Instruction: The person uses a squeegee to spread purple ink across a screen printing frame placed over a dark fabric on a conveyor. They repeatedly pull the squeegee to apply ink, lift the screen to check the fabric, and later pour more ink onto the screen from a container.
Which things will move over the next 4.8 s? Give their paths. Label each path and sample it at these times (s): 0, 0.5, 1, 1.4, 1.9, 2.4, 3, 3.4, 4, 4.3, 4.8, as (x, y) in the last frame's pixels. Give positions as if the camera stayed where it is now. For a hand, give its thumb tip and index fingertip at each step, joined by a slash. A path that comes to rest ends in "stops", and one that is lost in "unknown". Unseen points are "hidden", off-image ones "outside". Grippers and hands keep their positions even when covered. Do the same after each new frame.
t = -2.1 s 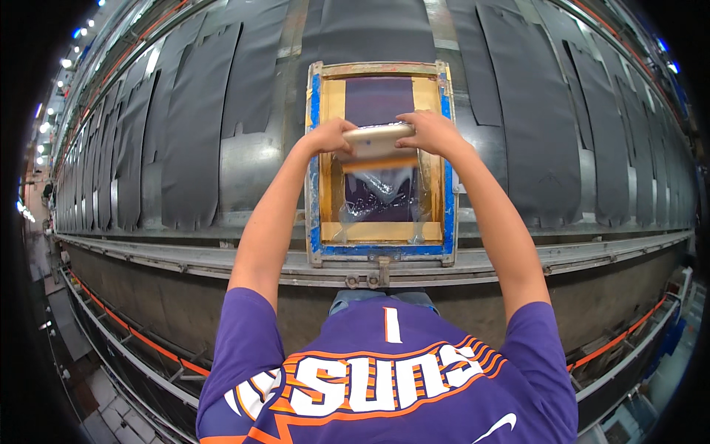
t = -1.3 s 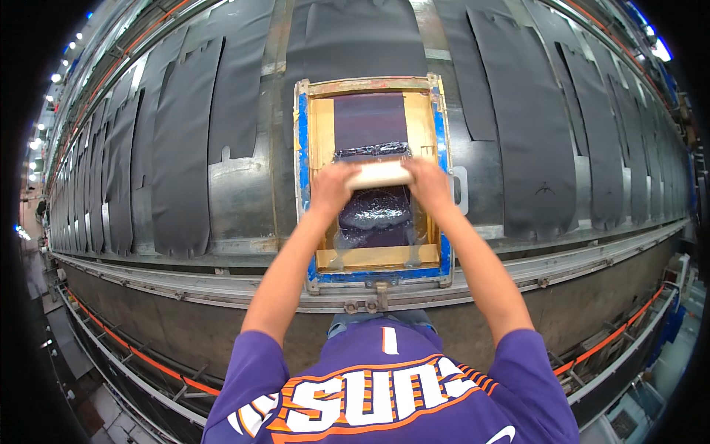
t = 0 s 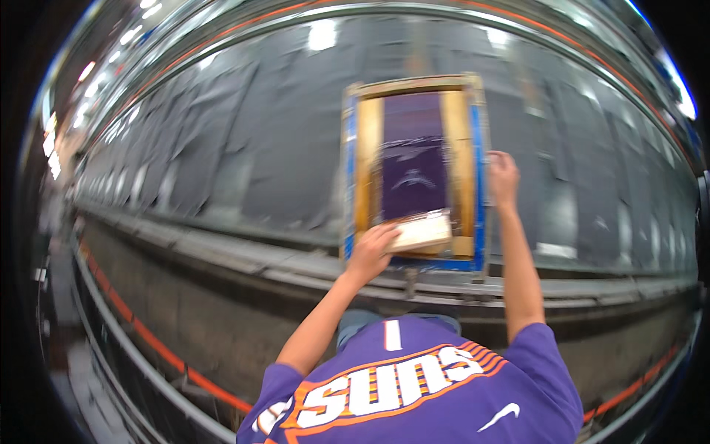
wooden squeegee: (419, 232) (389, 228) (380, 229) (388, 207) (399, 169) (402, 158) (398, 194) (395, 205) (256, 217) (251, 222) (247, 240)
screen printing frame with blue tape: (414, 172) (392, 174) (405, 165) (402, 171) (394, 176) (394, 176) (394, 176) (394, 176) (255, 161) (260, 162) (262, 168)
left hand: (387, 252)/(399, 230) (365, 250)/(370, 229) (352, 249)/(366, 226) (354, 222)/(371, 203) (374, 171)/(387, 162) (375, 159)/(388, 151) (368, 199)/(384, 188) (364, 214)/(381, 199) (235, 228)/(245, 211) (229, 227)/(239, 213) (227, 243)/(237, 233)
right hand: (494, 155)/(490, 154) (461, 168)/(457, 167) (458, 172)/(456, 169) (465, 175)/(464, 174) (423, 178)/(418, 162) (427, 173)/(421, 158) (456, 196)/(465, 189) (467, 170)/(465, 170) (312, 153)/(315, 153) (310, 161)/(312, 160) (316, 160)/(319, 159)

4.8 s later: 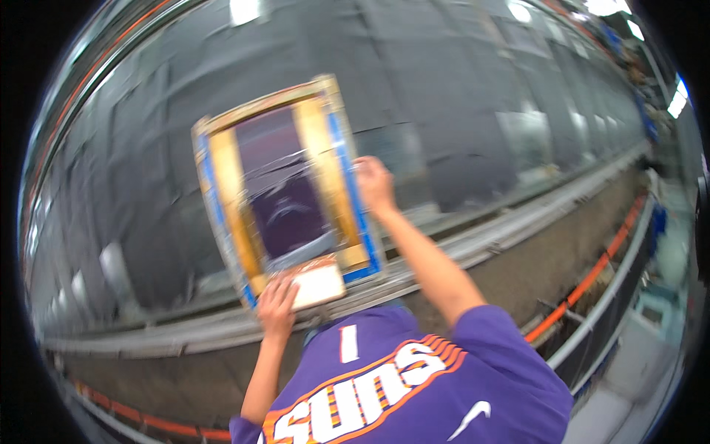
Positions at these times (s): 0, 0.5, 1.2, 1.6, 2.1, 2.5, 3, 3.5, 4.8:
wooden squeegee: (311, 285) (278, 183) (286, 194) (288, 212) (300, 246) (218, 292) (189, 306) stops
screen printing frame with blue tape: (285, 194) (282, 200) (282, 200) (281, 200) (275, 198) (178, 230) (160, 244) stops
left hand: (285, 302)/(296, 285) (250, 200)/(263, 183) (258, 206)/(267, 192) (265, 232)/(271, 212) (277, 270)/(282, 248) (206, 312)/(205, 295) (179, 323)/(177, 306) stops
right hand: (361, 164)/(358, 162) (306, 182)/(301, 171) (314, 189)/(303, 180) (338, 196)/(346, 177) (350, 150)/(351, 146) (229, 192)/(233, 186) (205, 218)/(207, 213) (213, 216)/(217, 212) (255, 159)/(273, 138)

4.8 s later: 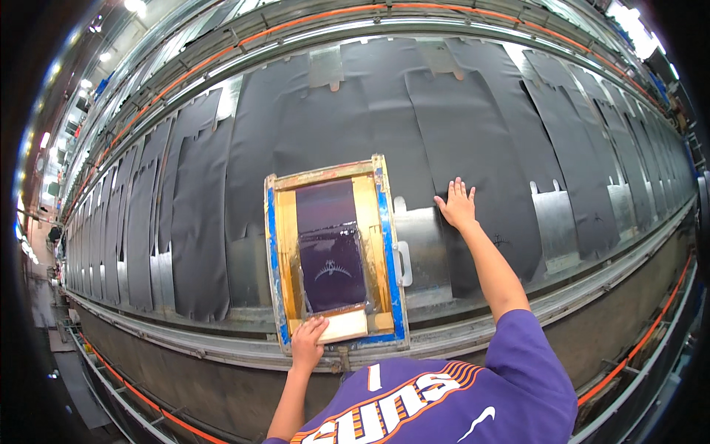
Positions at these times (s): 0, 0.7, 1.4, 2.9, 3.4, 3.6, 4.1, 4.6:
wooden squeegee: (339, 326) (272, 305) stops
dark fabric sheet with printed logo: (475, 183) (475, 183) (475, 183) (538, 200) (545, 194) (545, 191) (540, 186) (542, 176)
plain dark fabric sheet: (377, 122) (377, 122) (377, 122) (377, 122) (411, 123) (415, 119) (432, 114) (432, 114)
left hand: (318, 339)/(327, 322) (269, 309)/(273, 311) (256, 315)/(250, 314) (470, 182)/(474, 172) (457, 181)/(455, 183) (454, 181)/(453, 183) (462, 156)/(463, 156) (451, 192)/(457, 191)
right hand: (437, 197)/(452, 182) (428, 276)/(425, 270) (481, 142)/(479, 139) (595, 196)/(603, 188) (585, 208)/(599, 194) (584, 204)/(598, 190) (576, 199)/(596, 186) (588, 176)/(601, 169)

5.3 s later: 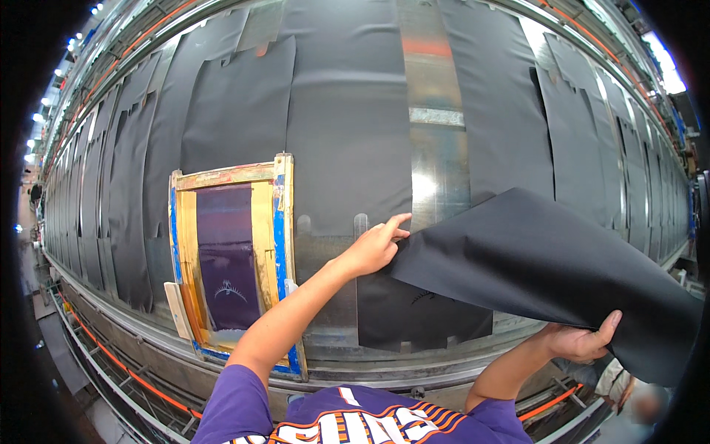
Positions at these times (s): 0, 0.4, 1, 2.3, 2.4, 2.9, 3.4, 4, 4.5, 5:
wooden squeegee: (179, 310) (179, 310) (179, 310) (198, 293) (196, 294) (209, 306) (226, 242) (229, 260) (249, 319) (243, 285)
screen printing frame with blue tape: (230, 269) (230, 269) (230, 269) (238, 277) (233, 281) (220, 290) (212, 291) (212, 291) (212, 291) (245, 269)
dark fabric sheet with printed logo: (521, 264) (518, 265) (429, 172) (414, 209) stops
left hand: (389, 244)/(407, 217) (392, 248)/(399, 217) (339, 228)/(342, 212) (197, 313)/(197, 301) (195, 314)/(195, 300) (197, 322)/(197, 310) (210, 251)/(216, 236) (212, 265)/(217, 250) (230, 319)/(236, 306) (230, 297)/(230, 283)
right hand: (617, 315)/(631, 302) (620, 307)/(633, 291) (414, 15)/(429, 14) (322, 260)/(331, 252) (319, 262)/(325, 252) (315, 261)/(320, 252) (261, 249)/(252, 230) (264, 262)/(255, 251) (269, 335)/(271, 316) (323, 252)/(326, 246)

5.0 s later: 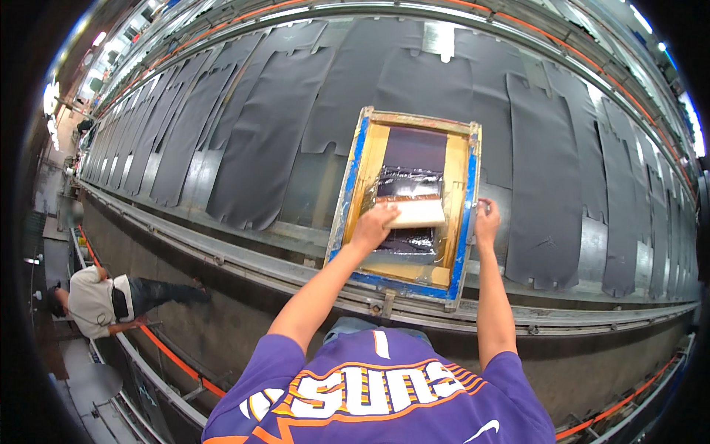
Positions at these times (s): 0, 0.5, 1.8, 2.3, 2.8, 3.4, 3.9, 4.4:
wooden squeegee: (414, 213) (410, 274) (418, 174) (412, 227) (413, 241) (399, 262) (251, 227) (222, 216)
screen printing frame with blue tape: (408, 205) (409, 205) (408, 205) (408, 205) (408, 205) (407, 198) (282, 173) (254, 177)
left hand: (387, 226)/(399, 210) (383, 276)/(397, 260) (387, 188)/(397, 178) (377, 237)/(394, 229) (381, 247)/(395, 242) (379, 269)/(391, 255) (262, 244)/(267, 228) (230, 231)/(235, 218)
right hand: (481, 203)/(480, 201) (483, 200)/(481, 196) (440, 182)/(443, 168) (438, 246)/(431, 233) (439, 259)/(431, 244) (481, 192)/(481, 192) (353, 168)/(356, 166) (311, 175)/(317, 171)

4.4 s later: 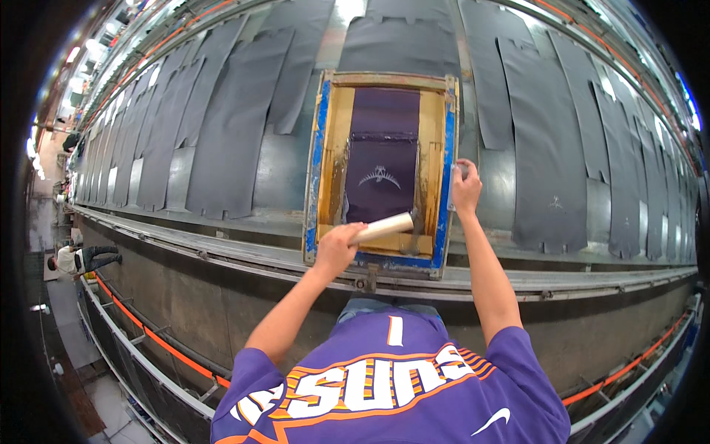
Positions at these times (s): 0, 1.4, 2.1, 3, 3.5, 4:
wooden squeegee: (382, 229) (381, 222) (382, 206) (377, 155) (372, 244) (256, 229)
screen printing frame with blue tape: (383, 170) (382, 177) (381, 170) (379, 174) (382, 167) (261, 160)
left hand: (357, 243)/(365, 225) (360, 221)/(370, 214) (351, 209)/(368, 198) (354, 166)/(362, 151) (342, 254)/(357, 237) (232, 238)/(241, 224)
right hand: (458, 167)/(459, 162) (449, 168)/(460, 159) (410, 217)/(403, 200) (452, 168)/(452, 166) (471, 159)/(471, 159) (328, 145)/(332, 144)

